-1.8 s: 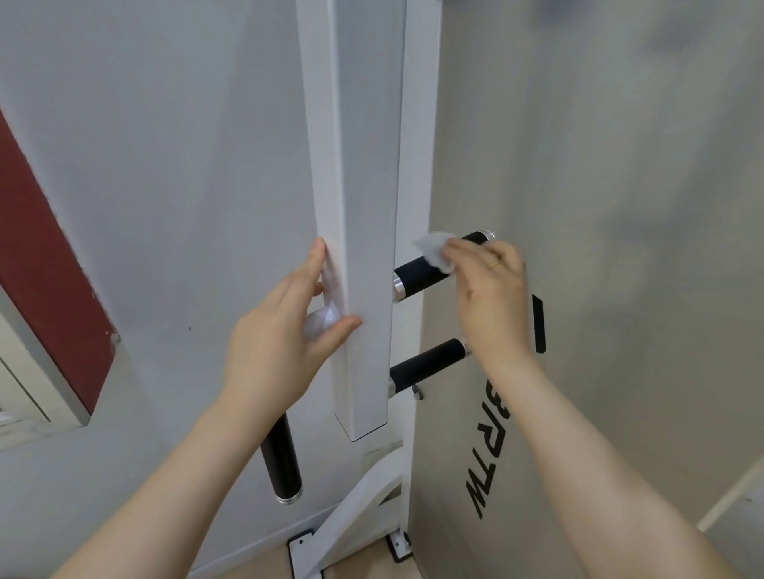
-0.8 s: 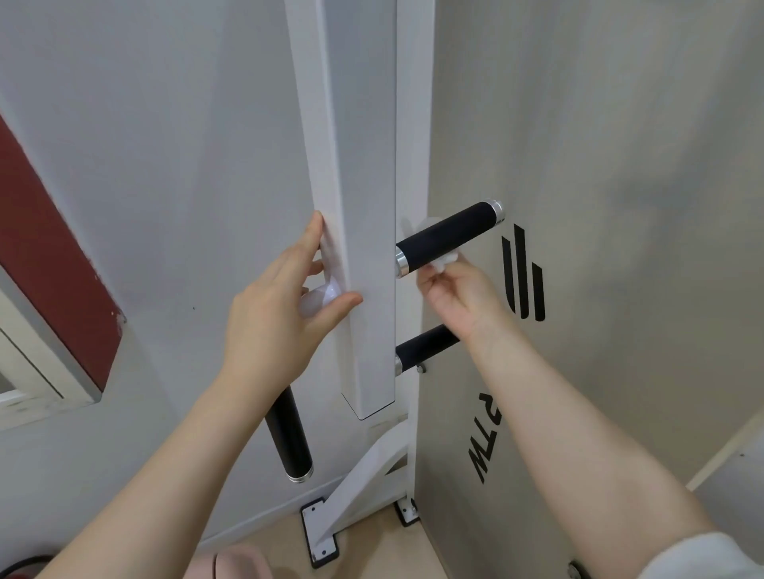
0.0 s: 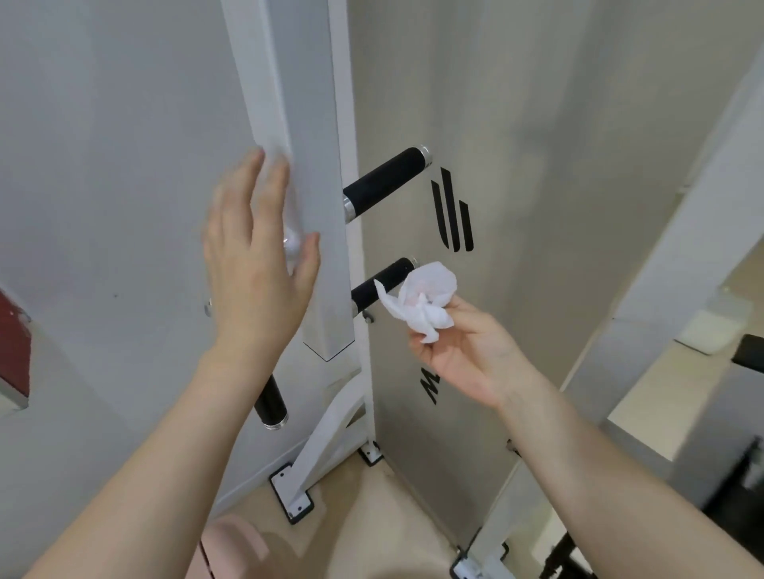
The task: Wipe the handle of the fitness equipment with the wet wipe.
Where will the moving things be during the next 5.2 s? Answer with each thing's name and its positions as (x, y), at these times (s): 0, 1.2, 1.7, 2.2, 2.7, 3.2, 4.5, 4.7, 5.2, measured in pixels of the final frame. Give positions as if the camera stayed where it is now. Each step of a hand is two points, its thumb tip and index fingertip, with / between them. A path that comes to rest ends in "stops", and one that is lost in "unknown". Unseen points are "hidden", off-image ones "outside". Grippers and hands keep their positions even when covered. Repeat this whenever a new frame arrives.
white wet wipe: (420, 301) outside outside outside outside (661, 204) (588, 197) (582, 193) (573, 226)
left hand: (310, 228)/(280, 165) outside outside outside outside (678, 210)/(662, 203) (597, 162)/(587, 160) (595, 160)/(590, 157) (594, 161)/(593, 156)
right hand: (418, 327)/(425, 303) outside outside outside outside (660, 200)/(667, 196) (583, 192)/(575, 183) (579, 192)/(573, 181) (570, 226)/(559, 216)

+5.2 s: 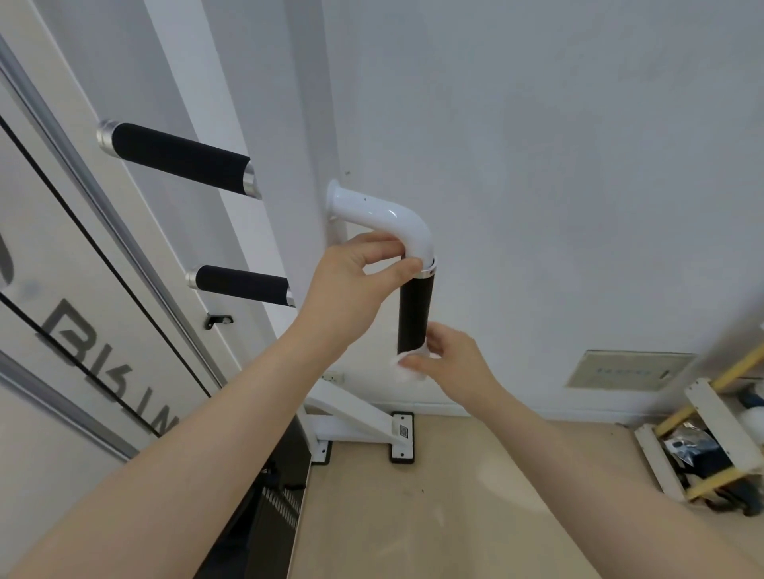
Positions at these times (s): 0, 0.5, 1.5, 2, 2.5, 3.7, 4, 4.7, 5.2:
white wet wipe: (411, 363) (412, 303) (418, 354) (409, 380) (406, 363) (434, 328) (359, 319) (392, 280) (445, 326)
left hand: (417, 260)/(425, 249) (416, 256)/(421, 244) (403, 275)/(403, 277) (403, 274)/(393, 285) (382, 315)/(396, 305) (384, 321)/(402, 288) (367, 349)/(385, 324) (340, 381)/(352, 350) (388, 327)/(393, 287)
right hand: (396, 358)/(400, 330) (403, 301)/(403, 268) (404, 354)/(394, 322) (389, 374)/(388, 343) (403, 347)/(400, 317) (439, 305)/(410, 271) (400, 325)/(362, 316) (431, 308)/(407, 285) (471, 320)/(440, 311)

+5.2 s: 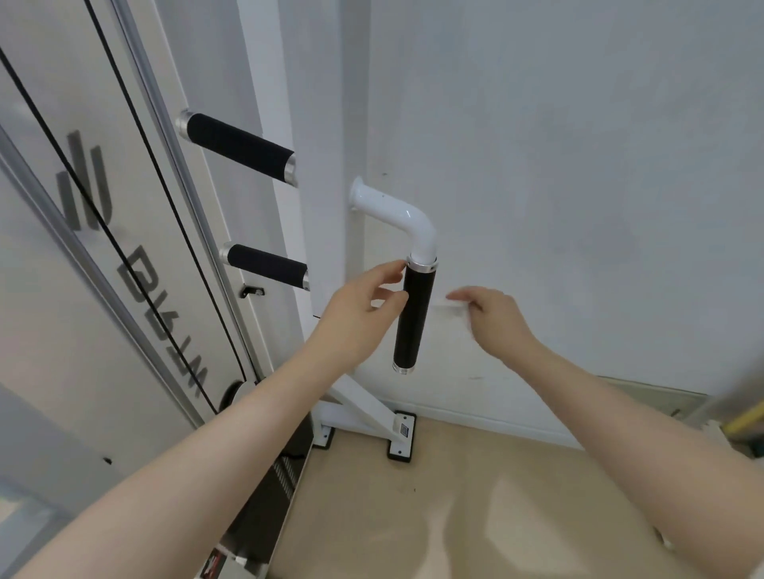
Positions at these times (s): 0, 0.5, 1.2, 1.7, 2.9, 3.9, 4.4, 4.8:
white wet wipe: (451, 308) (431, 307) (406, 357) (415, 303) (374, 275) (257, 277) (265, 275) (271, 273)
left hand: (400, 291)/(409, 261) (408, 281)/(414, 253) (397, 271)/(415, 251) (404, 271)/(431, 253) (279, 264)/(300, 252) (221, 252)/(242, 254) stops
right hand: (474, 305)/(448, 295) (429, 321)/(398, 276) (395, 340)/(401, 324) (406, 280)/(429, 257) (373, 286)/(361, 265) (273, 270)/(275, 243) (277, 284)/(280, 264) (289, 281)/(292, 264)

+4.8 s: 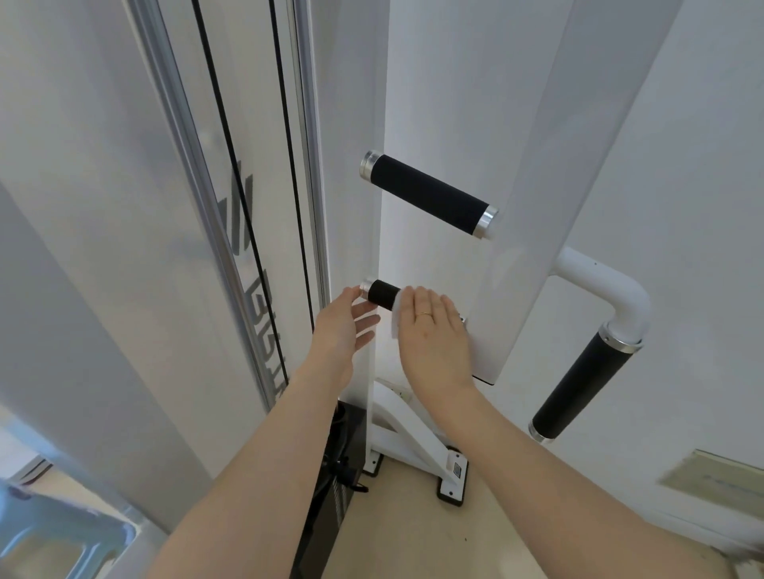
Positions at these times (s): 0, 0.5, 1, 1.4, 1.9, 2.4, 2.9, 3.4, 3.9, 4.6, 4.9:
white wet wipe: (396, 315) hidden hidden hidden hidden hidden hidden hidden hidden (389, 375) (415, 329)
left hand: (354, 288)/(370, 291) (342, 288)/(366, 292) (339, 281)/(368, 290) (342, 281)/(370, 287) (337, 281)/(367, 288) (336, 280)/(370, 288) (340, 290)/(369, 289) (348, 296)/(364, 291) (340, 292)/(368, 287) stops
right hand: (418, 328)/(416, 306) (412, 321)/(414, 305) (382, 325)/(392, 292) (391, 311)/(396, 262) (435, 331)/(424, 283) (408, 332)/(410, 291) (378, 330)/(379, 283) (451, 354)/(455, 307) (376, 304)/(378, 263) (410, 366)/(393, 370) (428, 329)/(421, 313)

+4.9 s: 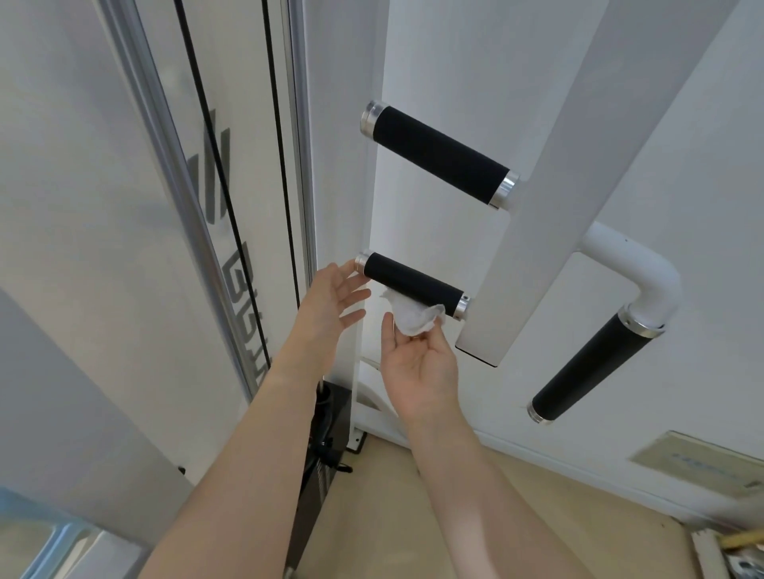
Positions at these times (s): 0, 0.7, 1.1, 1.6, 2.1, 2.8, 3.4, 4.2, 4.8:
white wet wipe: (413, 313) (400, 311) (420, 144) (415, 122) (389, 120) (406, 98) (400, 134) (387, 135) (375, 111)
left hand: (333, 266)/(364, 260) (337, 259)/(358, 262) (365, 145)/(378, 145) (379, 134)/(396, 135) (386, 135)/(400, 128) (376, 130)/(390, 128) (401, 133)/(402, 141) (377, 153)/(391, 131) (364, 126)/(384, 121)
right hand: (427, 312)/(420, 296) (403, 309)/(398, 292) (459, 170)/(449, 89) (451, 149)/(434, 165) (416, 170)/(417, 160) (450, 61)/(430, 48) (458, 50)/(448, 40) (417, 133)/(413, 130) (382, 138)/(389, 103)

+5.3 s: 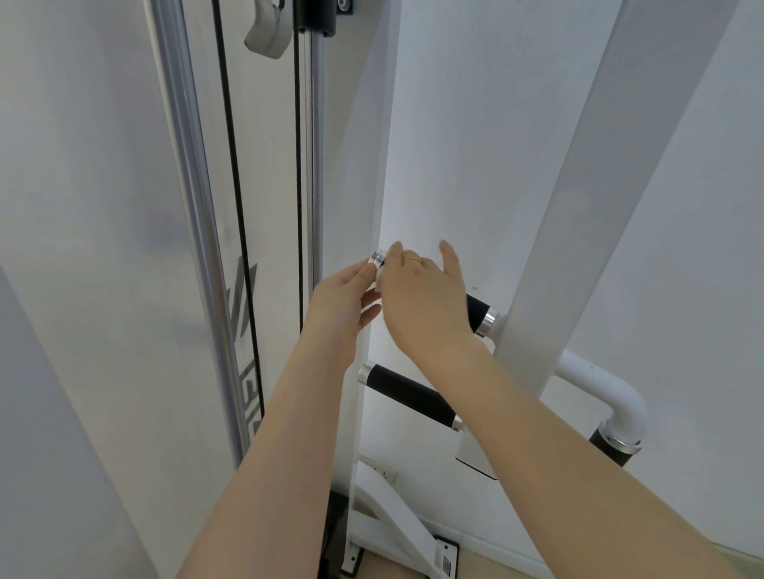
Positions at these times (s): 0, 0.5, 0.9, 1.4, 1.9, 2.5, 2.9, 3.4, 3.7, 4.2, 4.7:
white wet wipe: (408, 276) (437, 294) (414, 299) (405, 301) (428, 316) (362, 267) (385, 285) (373, 269) (384, 311) (393, 301) (435, 325)
left hand: (374, 264)/(386, 260) (371, 265)/(378, 263) (369, 262)/(379, 264) (383, 272)/(389, 262) (381, 269)/(383, 259) (367, 288)/(382, 283) (393, 288)/(404, 276) (348, 275)/(387, 274) (355, 281)/(387, 279) (384, 291)/(414, 282) (404, 292)/(412, 271)
right hand: (402, 281)/(402, 234) (463, 312)/(456, 295) (427, 333)/(407, 308) (407, 297)/(404, 280) (421, 300)/(419, 283) (386, 268)/(381, 242) (421, 312)/(415, 281) (378, 288)/(370, 268) (398, 279)/(391, 256) (425, 317)/(433, 289) (463, 326)/(470, 279)

